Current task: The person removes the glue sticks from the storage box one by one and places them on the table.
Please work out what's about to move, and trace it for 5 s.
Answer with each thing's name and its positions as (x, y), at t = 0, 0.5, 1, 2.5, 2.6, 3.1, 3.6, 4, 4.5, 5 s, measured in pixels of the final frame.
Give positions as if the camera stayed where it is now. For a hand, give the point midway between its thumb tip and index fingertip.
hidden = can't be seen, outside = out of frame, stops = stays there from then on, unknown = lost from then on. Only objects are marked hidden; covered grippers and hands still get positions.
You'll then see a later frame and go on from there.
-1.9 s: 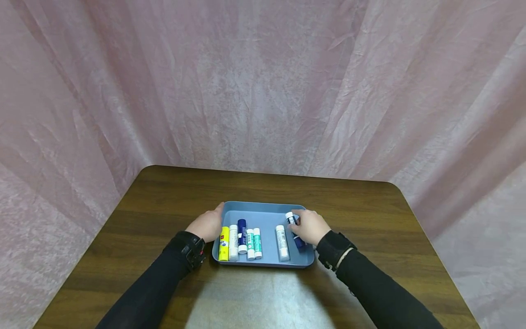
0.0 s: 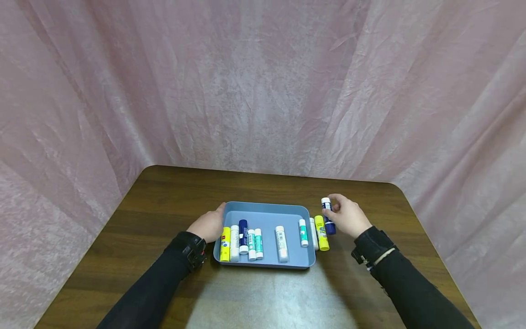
navy blue glue stick: (328, 216) (334, 218) (336, 223) (331, 232) stops
right hand: (324, 204) (329, 207) (330, 213) (326, 221) stops

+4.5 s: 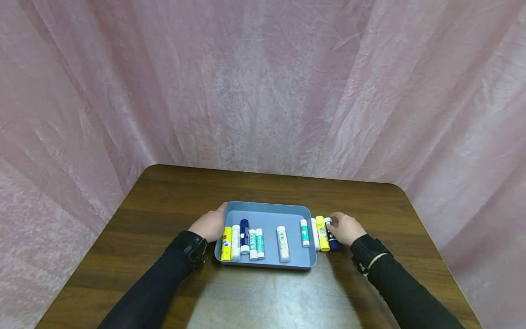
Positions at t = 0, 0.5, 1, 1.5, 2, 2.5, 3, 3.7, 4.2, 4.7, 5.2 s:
white glue stick: (283, 244) (283, 244) (283, 244) (283, 244) (283, 244) (282, 243) (282, 244) (282, 242) (290, 233) (302, 226) (314, 222)
right hand: (327, 222) (327, 222) (323, 214) (298, 217) (280, 228) (276, 233) (274, 234) (273, 232) (281, 223) (295, 215) (307, 211)

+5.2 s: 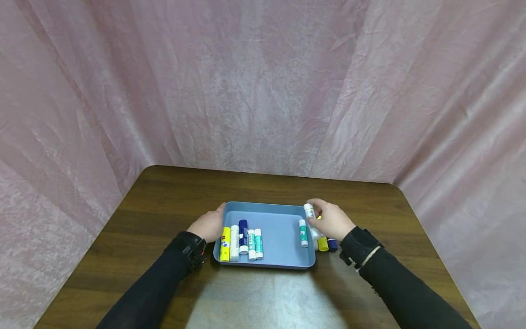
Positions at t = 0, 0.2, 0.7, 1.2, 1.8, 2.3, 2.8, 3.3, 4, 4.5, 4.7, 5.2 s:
white glue stick: (312, 222) (316, 220) (324, 221) (330, 222) (338, 224) (341, 227) (341, 231) (340, 233) stops
right hand: (305, 211) (309, 210) (317, 210) (322, 211) (330, 214) (334, 216) (334, 220) stops

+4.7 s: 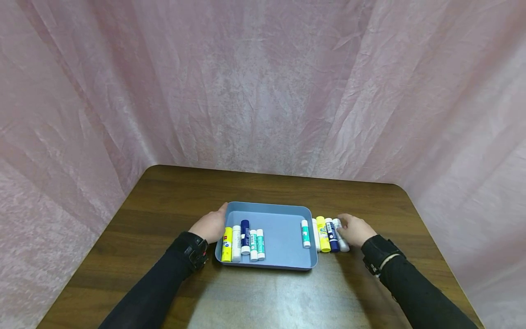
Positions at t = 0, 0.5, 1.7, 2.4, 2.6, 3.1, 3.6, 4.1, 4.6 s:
small green and white glue stick: (306, 234) (306, 234) (306, 234) (306, 234) (305, 235) hidden hidden hidden (294, 234)
right hand: (335, 223) (335, 223) (324, 215) (298, 219) (296, 222) (297, 228) (293, 230) (290, 230) (288, 229)

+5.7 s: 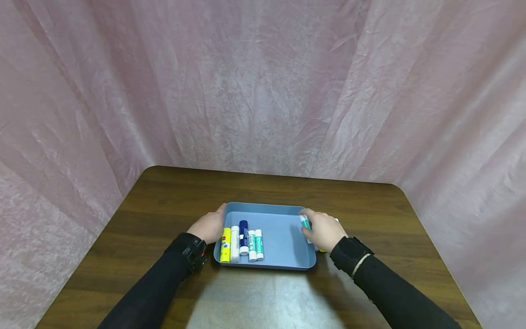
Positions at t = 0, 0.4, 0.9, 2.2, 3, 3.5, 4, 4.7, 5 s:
small green and white glue stick: (307, 228) (315, 224) (326, 223) (349, 228) (349, 234) stops
right hand: (298, 221) (307, 217) (318, 216) (342, 220) (342, 225) stops

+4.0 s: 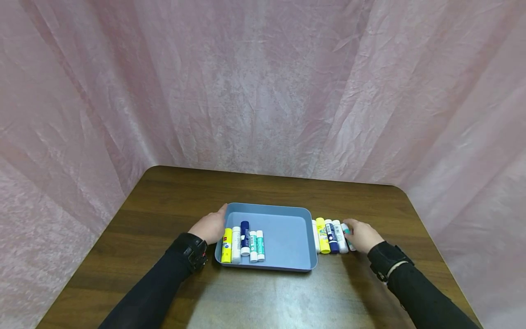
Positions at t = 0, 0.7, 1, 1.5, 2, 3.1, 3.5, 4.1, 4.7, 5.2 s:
left hand: (223, 212) (223, 212) (223, 212) (224, 212) (223, 212) (223, 212) (223, 212) (224, 212) (230, 235) (229, 239)
right hand: (341, 228) (343, 227) (342, 227) (342, 227) (333, 219) (308, 228) stops

